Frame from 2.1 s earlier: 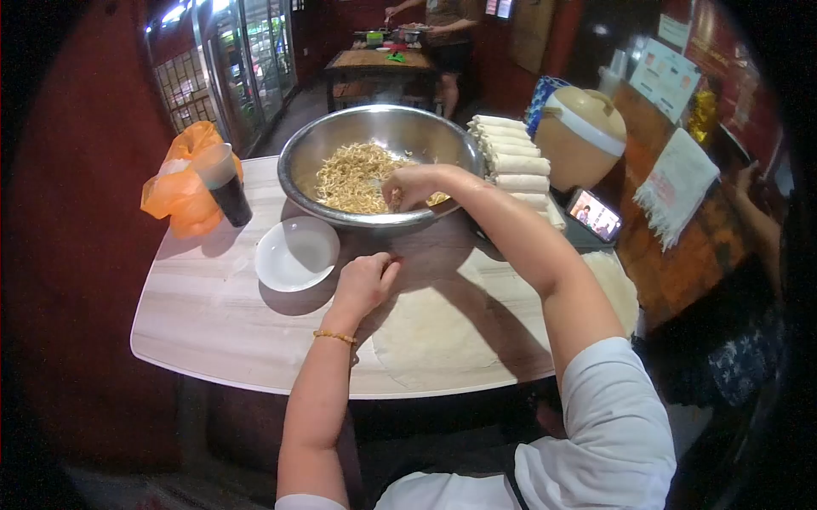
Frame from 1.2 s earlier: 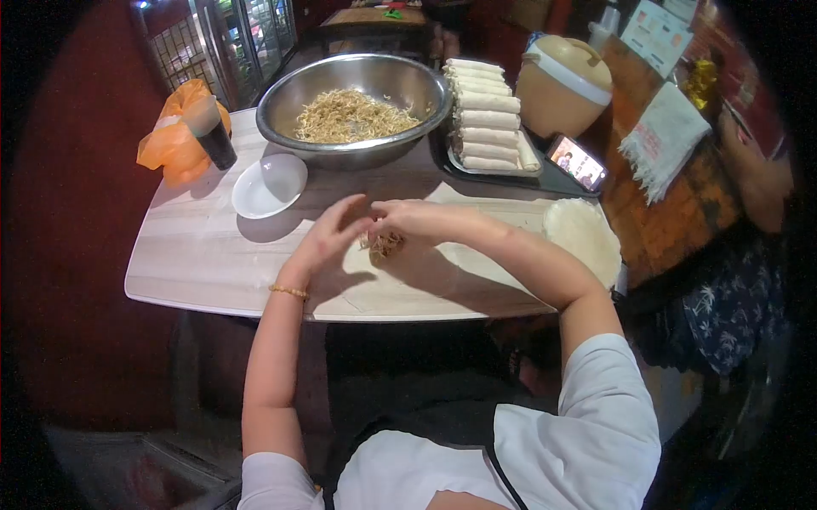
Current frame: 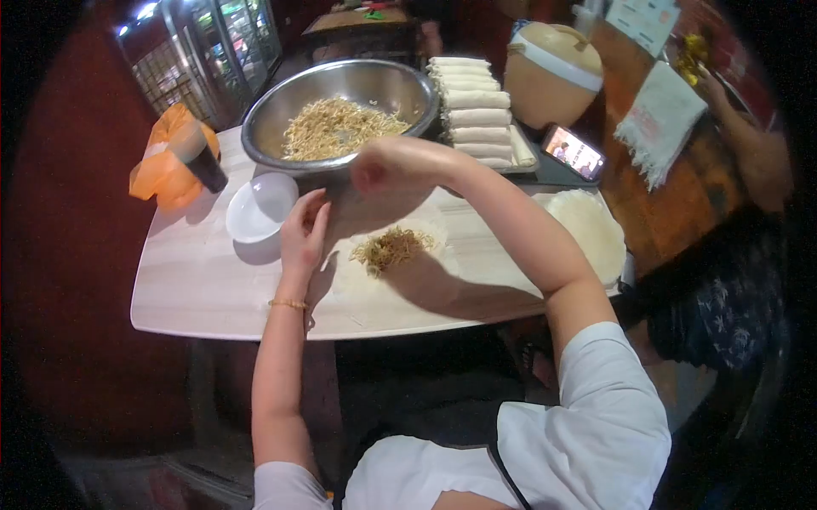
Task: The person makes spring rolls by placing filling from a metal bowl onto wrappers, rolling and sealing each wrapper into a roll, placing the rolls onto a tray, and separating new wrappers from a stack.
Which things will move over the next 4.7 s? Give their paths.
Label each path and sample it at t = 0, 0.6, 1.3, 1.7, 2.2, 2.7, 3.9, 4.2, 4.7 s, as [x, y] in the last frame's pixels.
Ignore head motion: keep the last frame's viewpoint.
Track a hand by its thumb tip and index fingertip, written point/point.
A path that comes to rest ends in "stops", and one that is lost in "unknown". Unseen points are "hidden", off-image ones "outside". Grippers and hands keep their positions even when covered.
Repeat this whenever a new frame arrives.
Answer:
pinch of bean sprout filling: hidden hidden [361, 121] [392, 239] hidden hidden hidden hidden hidden
left hand: [327, 204]/[323, 190] [325, 214]/[325, 202] [318, 213]/[318, 208] [356, 227]/[346, 205] [388, 268]/[378, 223] [400, 256]/[390, 227] [382, 253]/[373, 214] [316, 237]/[313, 233] [336, 224]/[327, 226]
right hand: [371, 189]/[367, 186] [354, 148]/[348, 147] [359, 126]/[354, 116] [398, 240]/[375, 230] [407, 255]/[393, 225] [411, 254]/[399, 226] [417, 236]/[410, 210] [438, 204]/[450, 201] [423, 205]/[433, 199]

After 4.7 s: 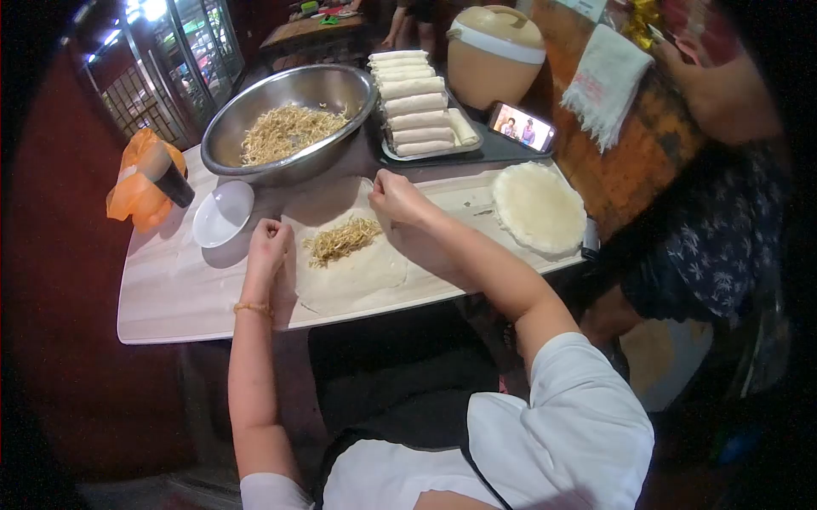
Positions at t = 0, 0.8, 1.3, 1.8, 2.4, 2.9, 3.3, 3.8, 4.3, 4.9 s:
thin spring roll wrapper: [347, 250] [351, 250] [344, 248] [345, 246] [345, 238] [338, 232] [335, 234] [334, 229] [334, 231] [336, 222]
left hand: [289, 221]/[282, 224] [320, 251]/[320, 239] [323, 256]/[316, 241] [312, 271]/[318, 242] [326, 256]/[326, 238] [315, 225]/[315, 214] [319, 219]/[311, 194] [339, 250]/[332, 219] [325, 222]/[324, 224] [336, 236]/[333, 218]
right hand: [367, 193]/[377, 187] [372, 225]/[358, 219] [364, 243]/[351, 224] [377, 255]/[373, 238] [368, 245]/[356, 237] [343, 217]/[341, 207] [339, 219]/[334, 195] [352, 253]/[348, 230] [334, 220]/[338, 212] [333, 216]/[339, 209]

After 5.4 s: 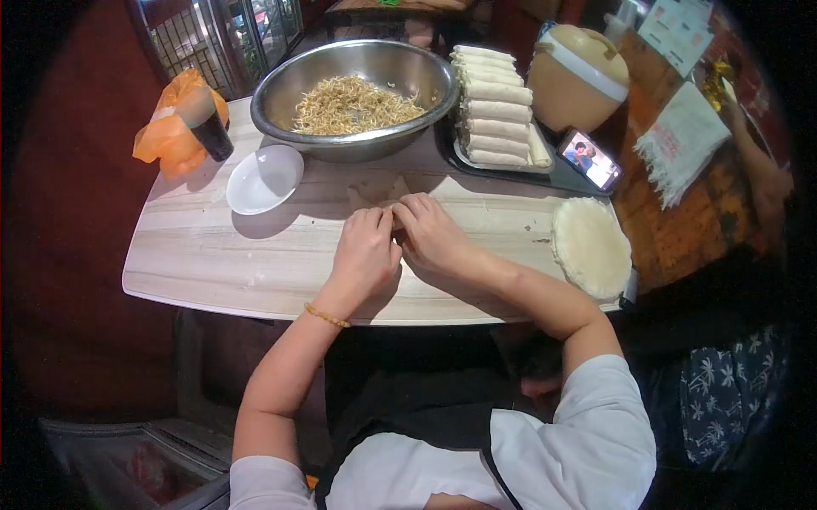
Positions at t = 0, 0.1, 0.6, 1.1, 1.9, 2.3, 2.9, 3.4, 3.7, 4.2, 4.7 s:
thin spring roll wrapper: [392, 219] [391, 217] [386, 212] [384, 207] [372, 198] [367, 187] [248, 170] [254, 173] [249, 170] [413, 175] [428, 294]
left hand: [393, 238]/[392, 212] [386, 234]/[388, 208] [381, 219]/[378, 199] [376, 210]/[369, 197] [367, 210]/[352, 201] [298, 263]/[271, 225] [293, 267]/[271, 242] [294, 266]/[273, 238] [298, 268]/[277, 240] [301, 260]/[297, 235] [420, 290]/[429, 267]
right hand: [403, 231]/[399, 211] [403, 227]/[398, 209] [403, 212]/[394, 198] [397, 207]/[394, 193] [388, 203]/[386, 191] [371, 196]/[367, 174] [242, 180]/[261, 165] [251, 180]/[262, 167] [246, 177]/[257, 163] [419, 180]/[427, 172] [438, 299]/[441, 276]

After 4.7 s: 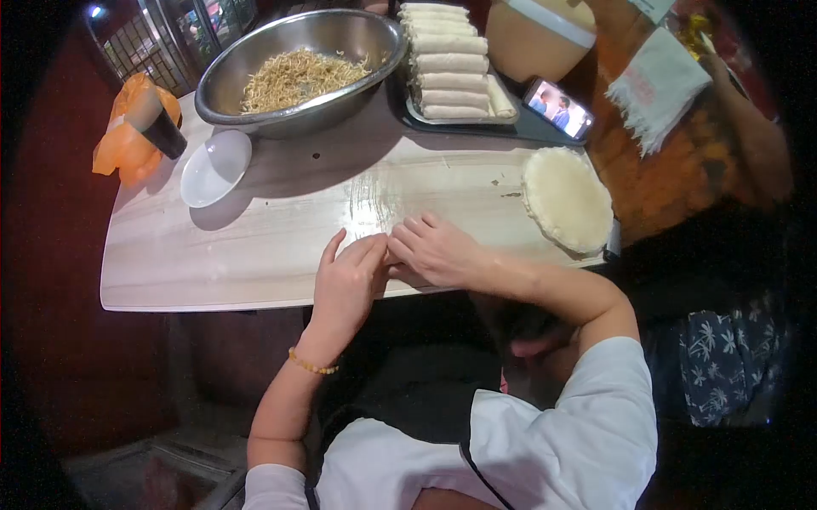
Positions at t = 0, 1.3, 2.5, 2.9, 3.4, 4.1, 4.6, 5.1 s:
thin spring roll wrapper: [389, 264] [396, 239] [398, 239] [396, 237] [400, 231] [387, 205] [501, 137] [497, 99]
left hand: [380, 260]/[386, 234] [385, 231]/[381, 207] [387, 232]/[385, 217] [387, 221]/[383, 217] [381, 226]/[382, 209] [351, 177]/[341, 147] [334, 164]/[325, 151] [332, 166]/[324, 153]
right hand: [402, 268]/[402, 243] [398, 266]/[409, 204] [408, 252]/[406, 207] [410, 239]/[408, 222] [411, 214]/[412, 207] [394, 218]/[393, 199] [502, 138]/[500, 114] [494, 77]/[498, 67]

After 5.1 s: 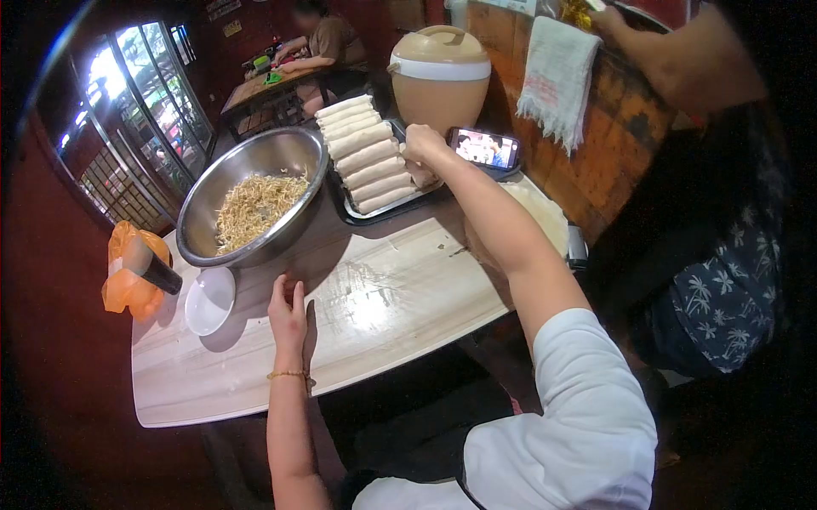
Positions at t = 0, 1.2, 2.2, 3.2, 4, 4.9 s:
torn thin spring roll wrapper: hidden hidden hidden [502, 212] [459, 108] [430, 272]
left hand: [299, 281]/[290, 271] [361, 263]/[360, 243] [401, 268]/[414, 244] [496, 274]/[506, 253] [450, 214]/[463, 222] [436, 249]/[433, 226]
right hand: [408, 151]/[410, 139] [516, 261]/[516, 249] [506, 241]/[507, 237] [530, 190]/[529, 186] [480, 132]/[471, 121] [522, 265]/[525, 259]

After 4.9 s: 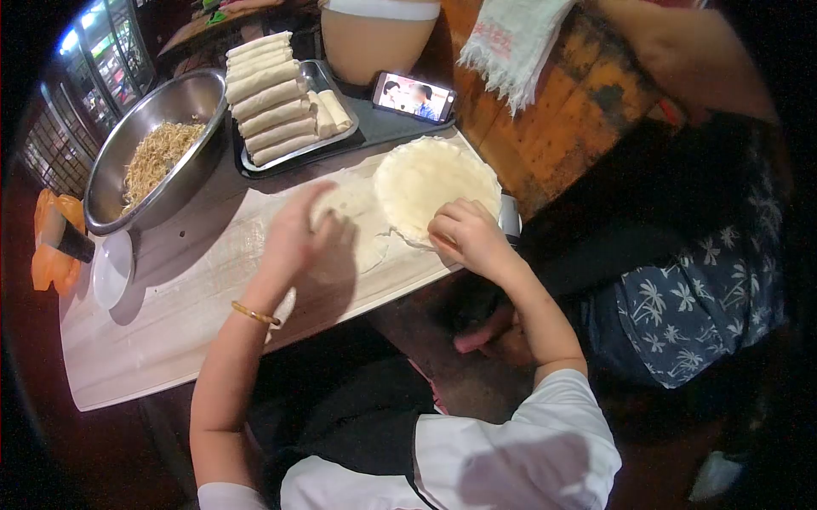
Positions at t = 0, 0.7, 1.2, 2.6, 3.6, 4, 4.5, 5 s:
torn thin spring roll wrapper: [334, 240] [334, 240] [334, 240] [334, 240] [334, 240] [332, 225] [280, 237] [149, 229]
round thin spring roll wrapper: [437, 189] [436, 180] [435, 168] [244, 300] [196, 282] stops
left hand: [329, 211]/[329, 183] [407, 258]/[428, 222] [407, 264]/[425, 229] [205, 260]/[207, 256] [168, 299]/[164, 288] [202, 281]/[189, 256] [239, 241]/[222, 206] [117, 220]/[123, 206]
right hand: [436, 236]/[441, 229] [440, 220]/[442, 209] [471, 114]/[474, 110] [270, 245]/[261, 231] [216, 196]/[211, 180] [341, 178]/[351, 158] [276, 189]/[271, 172] [223, 131]/[216, 129]

